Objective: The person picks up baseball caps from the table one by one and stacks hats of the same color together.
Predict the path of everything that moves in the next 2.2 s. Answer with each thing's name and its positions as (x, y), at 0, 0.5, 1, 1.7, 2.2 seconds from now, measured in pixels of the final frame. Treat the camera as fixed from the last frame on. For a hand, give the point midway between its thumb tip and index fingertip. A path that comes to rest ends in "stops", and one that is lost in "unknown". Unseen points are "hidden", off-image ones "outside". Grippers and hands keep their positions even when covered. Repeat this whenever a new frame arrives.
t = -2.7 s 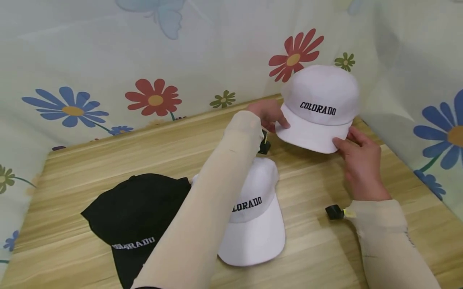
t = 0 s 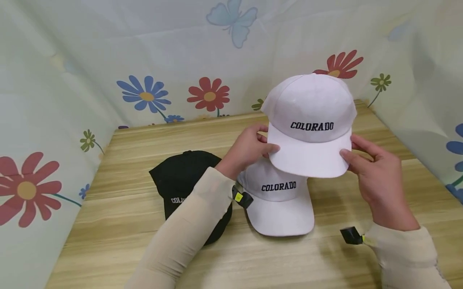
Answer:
white COLORADO baseball cap: (310, 125) (300, 137) (288, 152) (279, 175) (278, 192)
left hand: (277, 140) (269, 152) (260, 165) (253, 188) (258, 208)
right hand: (345, 144) (336, 151) (326, 160) (313, 179) (311, 197)

